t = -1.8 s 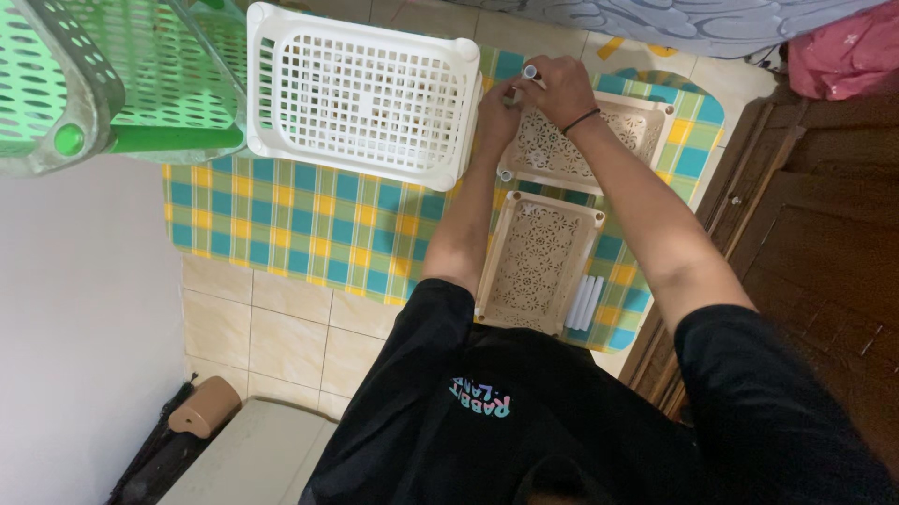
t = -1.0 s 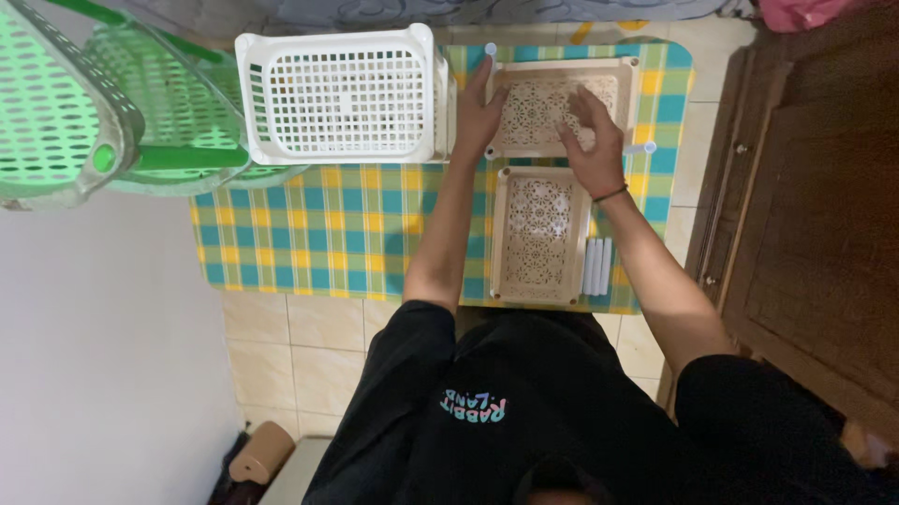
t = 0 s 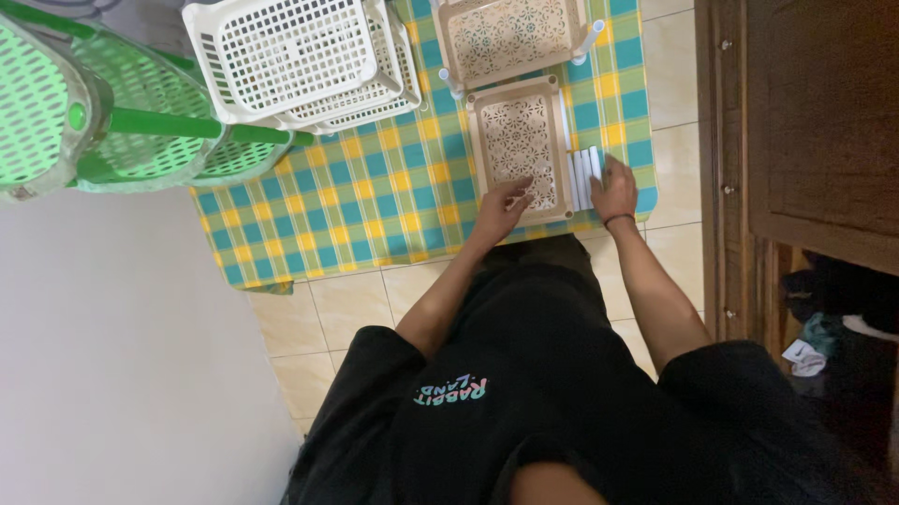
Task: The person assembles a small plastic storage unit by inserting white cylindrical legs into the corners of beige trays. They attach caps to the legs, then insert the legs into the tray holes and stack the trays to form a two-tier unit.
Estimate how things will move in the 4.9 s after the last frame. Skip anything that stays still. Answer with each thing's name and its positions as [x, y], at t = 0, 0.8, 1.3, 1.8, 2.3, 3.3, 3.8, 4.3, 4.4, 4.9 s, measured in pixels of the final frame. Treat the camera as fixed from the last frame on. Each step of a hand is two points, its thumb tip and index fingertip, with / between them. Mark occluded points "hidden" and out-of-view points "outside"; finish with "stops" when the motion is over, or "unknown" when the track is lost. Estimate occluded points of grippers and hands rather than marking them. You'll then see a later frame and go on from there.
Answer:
white cylindrical leg: [596, 171] [559, 121] [575, 123] [556, 112] [501, 133] [494, 148] [487, 154] [498, 163] [503, 162] [526, 144]
left hand: [531, 197]/[531, 179] [555, 156]/[551, 135] [567, 144]/[558, 121] [528, 131]/[517, 115] [460, 152]/[454, 139] [478, 168]/[472, 147] [456, 172]/[437, 145] [486, 184]/[479, 162] [496, 183]/[489, 160] [513, 159]/[510, 133]
right hand: [594, 180]/[608, 156] [560, 133]/[556, 84] [580, 107]/[594, 78] [590, 100]/[602, 76] [537, 154]/[543, 117] [495, 179]/[502, 147] [511, 168]/[514, 145] [506, 177]/[507, 153] [504, 176]/[517, 133] [511, 153]/[517, 129]

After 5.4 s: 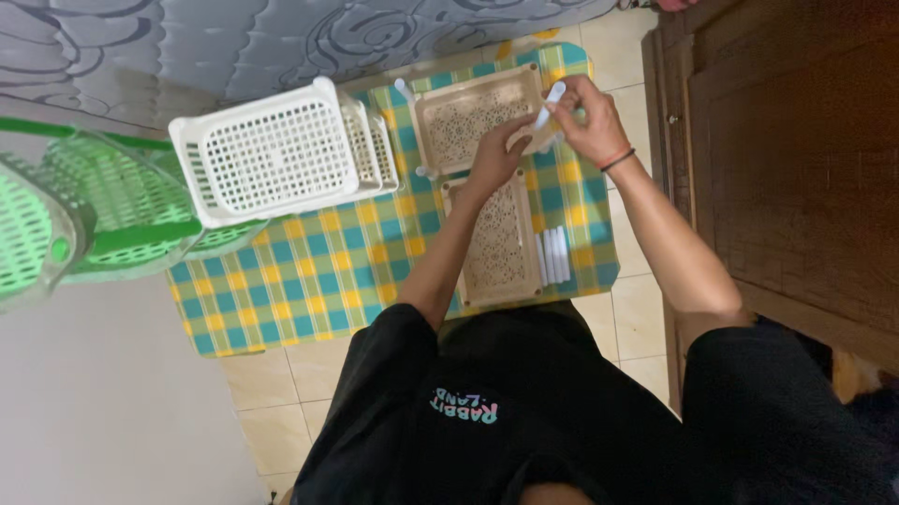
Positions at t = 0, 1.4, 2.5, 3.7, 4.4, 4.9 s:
white cylindrical leg: [549, 105] [539, 42] [540, 45] [540, 38] [553, 42] [557, 51]
white cylindrical leg: [405, 91] [405, 91] [405, 91] [401, 87] [413, 72] [419, 70]
left hand: [530, 141]/[534, 115] [539, 90]/[527, 55] [539, 90]/[527, 57] [538, 145]/[543, 138] [541, 150]/[542, 128] [552, 141]/[544, 134]
right hand: [551, 106]/[559, 87] [537, 47]/[539, 39] [532, 49]/[542, 39] [563, 131]/[559, 114] [549, 111]/[544, 84] [549, 109]/[545, 98]

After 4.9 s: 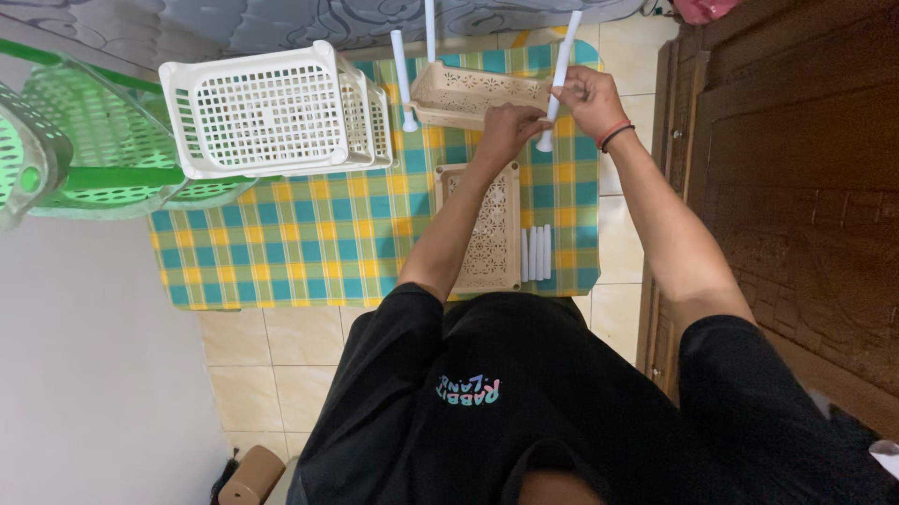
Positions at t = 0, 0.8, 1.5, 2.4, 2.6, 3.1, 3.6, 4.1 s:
beige perforated tray with feet: [482, 97] [483, 97] [488, 97] [485, 118] [480, 118] [478, 116] [476, 110] [476, 164]
white cylindrical leg: [572, 31] [571, 30] [567, 31] [555, 58] [551, 62] [550, 58] [545, 51] [545, 95]
white cylindrical leg: [430, 29] [428, 32] [426, 35] [411, 77] [406, 74] [403, 70] [401, 57] [384, 89]
left hand: [552, 124]/[545, 116] [553, 122]/[548, 116] [556, 127]/[550, 119] [427, 172]/[407, 166] [421, 165]/[414, 150] [420, 165]/[409, 144] [418, 148]/[418, 140] [412, 186]/[404, 164]
right hand: [554, 91]/[553, 79] [556, 89]/[566, 66] [554, 92]/[557, 82] [551, 155]/[554, 141] [548, 157]/[552, 142] [539, 157]/[551, 132] [540, 141]/[548, 124] [560, 176]/[569, 162]

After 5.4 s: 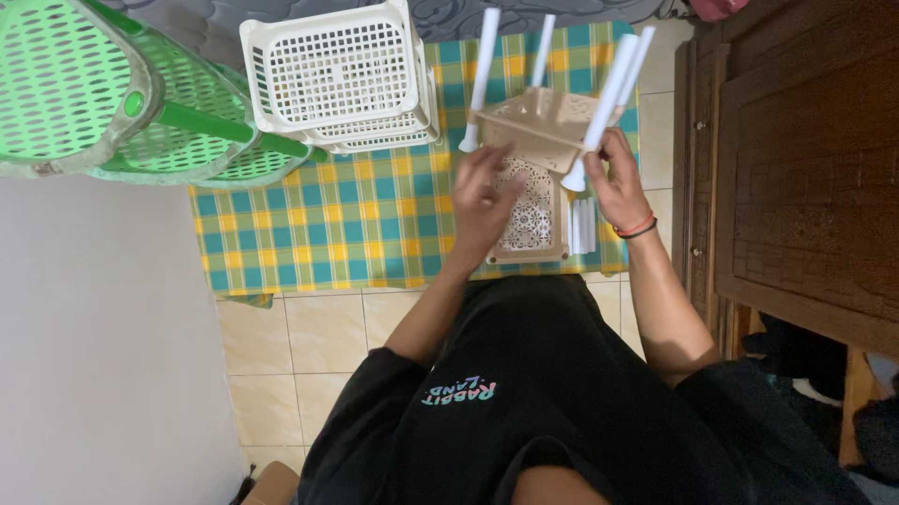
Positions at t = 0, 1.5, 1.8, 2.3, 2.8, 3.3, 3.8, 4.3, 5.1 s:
beige perforated tray with feet: [541, 126] [545, 118] [541, 144] [557, 152] [555, 128] [550, 114] [546, 77] [533, 63] [523, 78]
white cylindrical leg: [635, 65] [664, 84] [671, 80] [678, 68] [632, 45] [638, 27] [627, 5] outside [588, 18]
white cylindrical leg: [542, 50] [543, 44] [508, 60] [494, 75] [460, 47] [466, 42] [474, 13] [464, 20] [455, 36]
left hand: [525, 173]/[513, 156] [558, 186]/[550, 152] [494, 157]/[472, 125] [478, 166]/[464, 140] [481, 160]/[468, 141] [486, 160]/[473, 137] [468, 109]/[465, 88] [469, 109]/[463, 80] [492, 191]/[471, 176]
right hand: [586, 153]/[581, 139] [568, 176]/[572, 155] [616, 172]/[616, 159] [673, 175]/[649, 156] [623, 165]/[669, 112] [668, 135]/[648, 124] [669, 73]/[635, 83] [655, 53]/[601, 66] [579, 170]/[579, 164]

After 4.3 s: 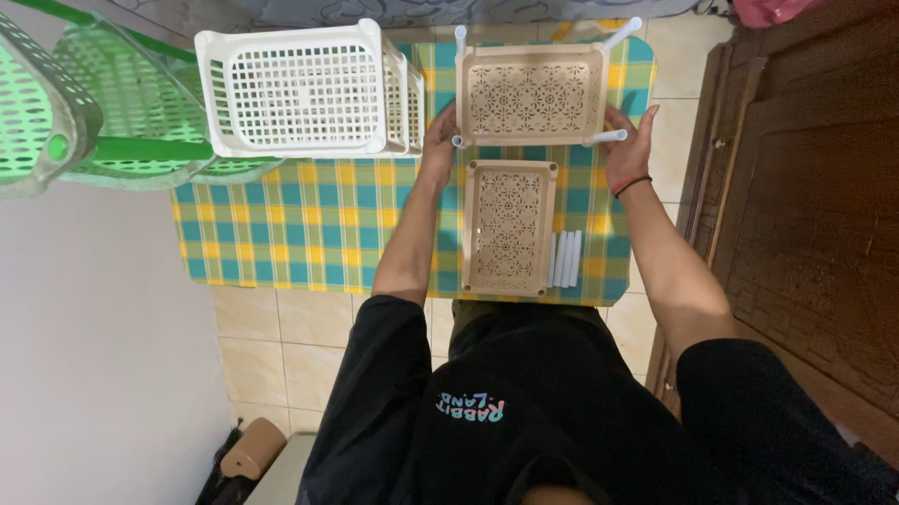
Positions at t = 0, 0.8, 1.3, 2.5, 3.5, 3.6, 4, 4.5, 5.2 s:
beige perforated tray with feet: [531, 94] [518, 110] stops
beige perforated tray: [508, 227] [508, 227] [509, 223] [487, 212] [524, 199] [524, 200] [537, 215] [536, 225] [519, 235]
white cylindrical leg: [621, 35] [595, 52] stops
white cylindrical leg: [461, 41] [448, 60] stops
left hand: [459, 135]/[456, 103] [472, 227]/[453, 208] [471, 253]/[461, 237] [379, 245]/[371, 215] [434, 272]/[420, 237] [437, 282]/[411, 237] [459, 268]/[421, 225] [462, 278]/[421, 236] [537, 306]/[504, 253]
right hand: [657, 109]/[603, 106] [565, 214]/[567, 206] [532, 243]/[543, 227] [548, 278]/[570, 262] [572, 300]/[617, 252] [577, 295]/[622, 248] [589, 279]/[634, 234] [581, 290]/[646, 234] [532, 297]/[562, 243]

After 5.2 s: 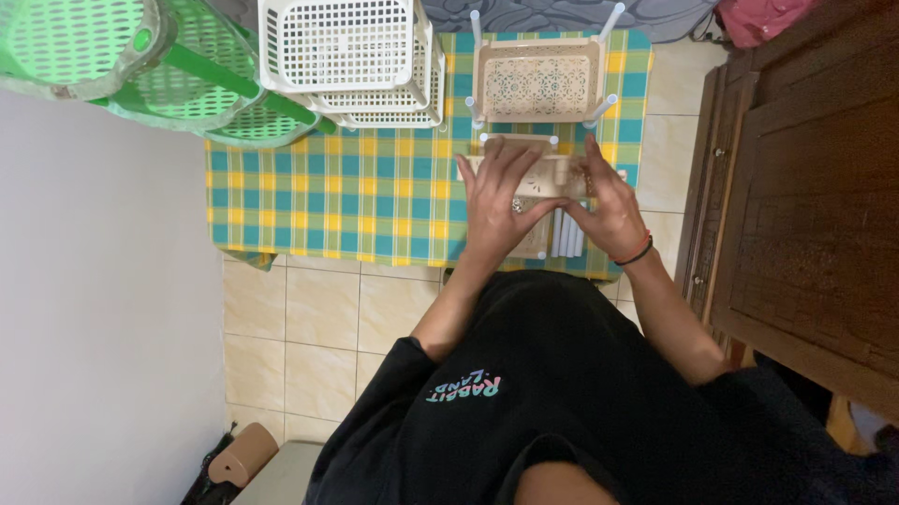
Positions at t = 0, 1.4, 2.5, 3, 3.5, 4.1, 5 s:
beige perforated tray: [541, 175] [544, 178] [550, 179] [557, 178] [540, 196] [566, 174] [572, 167]
left hand: [565, 206]/[535, 149] [538, 204]/[516, 145] [516, 203]/[481, 153] [549, 210]/[520, 153] [514, 220]/[475, 156] [513, 212]/[495, 162] [524, 219]/[525, 185]
right hand: [558, 204]/[592, 132] [592, 206]/[635, 139] [584, 212]/[626, 145] [559, 207]/[578, 156] [588, 223]/[626, 157] [612, 180]/[669, 121] [680, 147]/[638, 129]

